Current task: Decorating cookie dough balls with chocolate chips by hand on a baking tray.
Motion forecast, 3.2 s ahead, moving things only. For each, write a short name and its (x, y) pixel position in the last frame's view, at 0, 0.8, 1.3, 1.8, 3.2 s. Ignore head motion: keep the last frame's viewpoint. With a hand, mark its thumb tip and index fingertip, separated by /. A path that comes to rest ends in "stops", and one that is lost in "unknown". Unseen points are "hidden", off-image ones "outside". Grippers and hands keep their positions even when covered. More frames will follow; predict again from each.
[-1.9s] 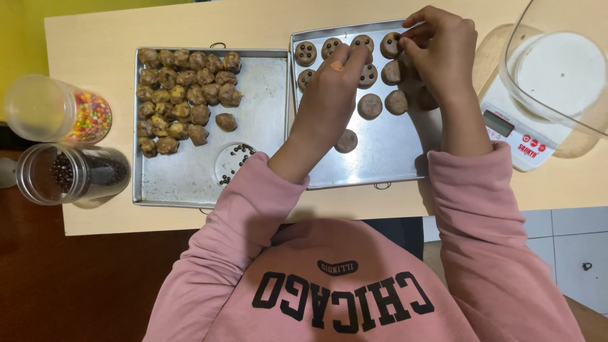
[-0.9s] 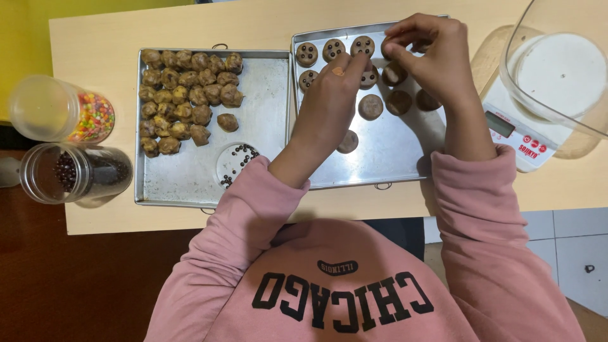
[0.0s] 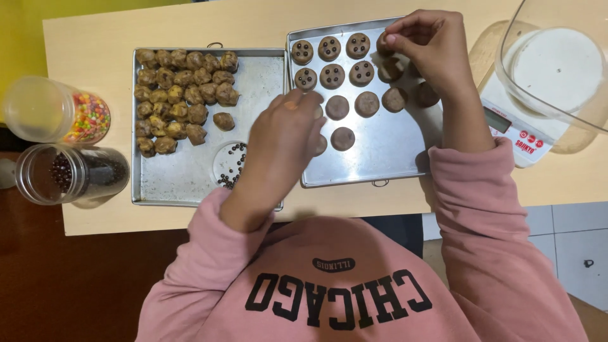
left hand: (316, 125)/(314, 114) (239, 175)/(241, 169) (233, 175)/(240, 170) (231, 175)/(238, 168) (212, 189)/(234, 171)
right hand: (383, 41)/(387, 33) (394, 49)/(388, 43) (398, 49)/(390, 35) (397, 41)/(389, 31) (394, 27)/(397, 9)

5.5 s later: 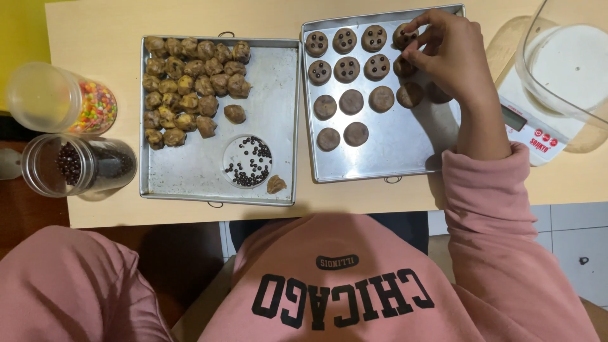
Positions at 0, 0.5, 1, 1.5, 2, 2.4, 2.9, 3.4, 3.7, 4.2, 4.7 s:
right hand: (409, 53)/(407, 37) (406, 51)/(404, 32) (411, 63)/(401, 42) (408, 53)/(404, 27) (414, 32)/(425, 33) (411, 34)/(414, 16) (391, 55)/(393, 33) (365, 62)/(366, 47) (407, 34)/(414, 21) (412, 59)/(418, 34) (416, 54)/(423, 28)

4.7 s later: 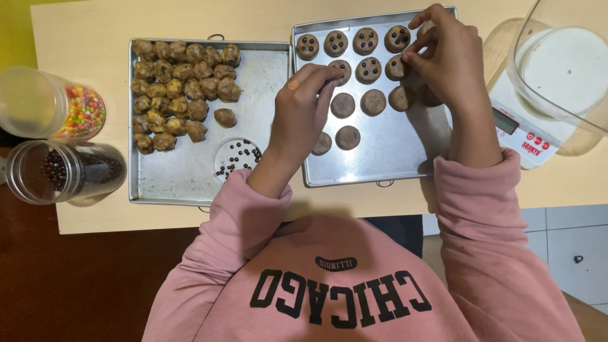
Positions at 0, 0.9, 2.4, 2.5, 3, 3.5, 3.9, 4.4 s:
left hand: (335, 83)/(341, 75) (353, 90)/(362, 90) (346, 97)/(355, 89) (345, 97)/(355, 87) (349, 95)/(363, 91) (357, 103)/(362, 88) (348, 101)/(359, 92) (348, 104)/(358, 90)
right hand: (406, 57)/(412, 31) (359, 89)/(354, 80) (405, 65)/(399, 52) (407, 68)/(396, 53) (362, 96)/(357, 82) (397, 64)/(403, 49) (417, 65)/(408, 53) (419, 64)/(408, 55)

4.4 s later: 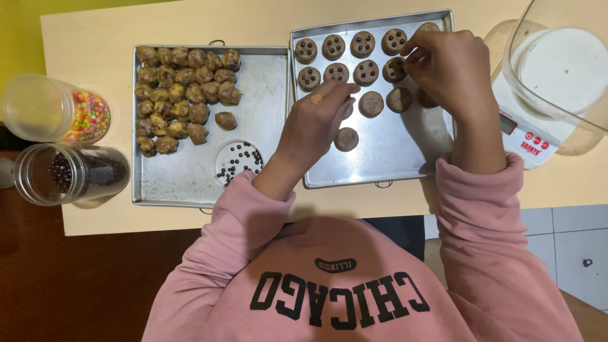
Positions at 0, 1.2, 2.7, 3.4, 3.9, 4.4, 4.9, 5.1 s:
left hand: (346, 105)/(354, 92) (341, 102)/(363, 98) (234, 171)/(240, 163) (226, 163)/(232, 161) (215, 175)/(234, 154) (227, 165)/(235, 152) (257, 167)/(257, 148) (258, 166)/(258, 152)
right hand: (415, 66)/(404, 57) (366, 92)/(365, 72) (435, 32)/(425, 10) (421, 25)/(425, 3) (424, 22)/(432, 19) (425, 23)/(434, 24) (423, 25)/(429, 11) (423, 24)/(430, 14)

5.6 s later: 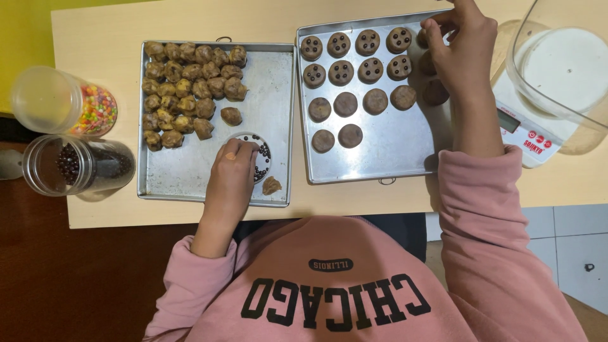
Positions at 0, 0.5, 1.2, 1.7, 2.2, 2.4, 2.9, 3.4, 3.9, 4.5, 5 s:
dark chocolate chip: hidden hidden hidden (437, 15) (431, 27) stops
left hand: (251, 156)/(255, 148) (286, 132)/(289, 123) (356, 87)/(379, 66) (357, 103)/(362, 94) (357, 104)/(362, 95) (357, 103)/(361, 95) (357, 105)/(361, 99) (345, 116)/(369, 97) (360, 113)/(372, 100) (251, 170)/(250, 155) (249, 162)/(251, 159)
right hand: (430, 23)/(434, 13) (406, 27)/(421, 20) (379, 64)/(379, 54) (448, 15)/(437, 14) (447, 24)/(436, 21) (451, 26)/(437, 24) (454, 19)/(444, 12) (376, 83)/(365, 79) (366, 105)/(366, 94) (444, 34)/(437, 28) (446, 32)/(440, 32)

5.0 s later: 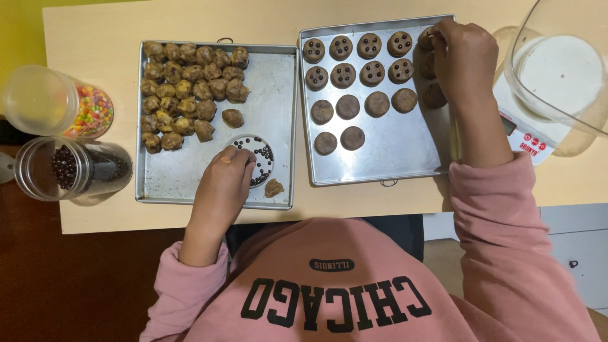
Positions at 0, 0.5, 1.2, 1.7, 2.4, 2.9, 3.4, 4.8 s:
left hand: (249, 165)/(251, 162) (245, 158)/(249, 153) (332, 124)/(339, 119) (323, 123)/(329, 122) (298, 128)/(307, 127) (298, 126)/(306, 126) (327, 130)/(337, 122) (328, 137)/(332, 131)
right hand: (443, 37)/(437, 37) (435, 34)/(430, 28) (341, 119)/(332, 119) (430, 39)/(424, 32) (448, 41)/(443, 24) (446, 41)/(441, 28) (333, 134)/(330, 122) (439, 59)/(437, 63)

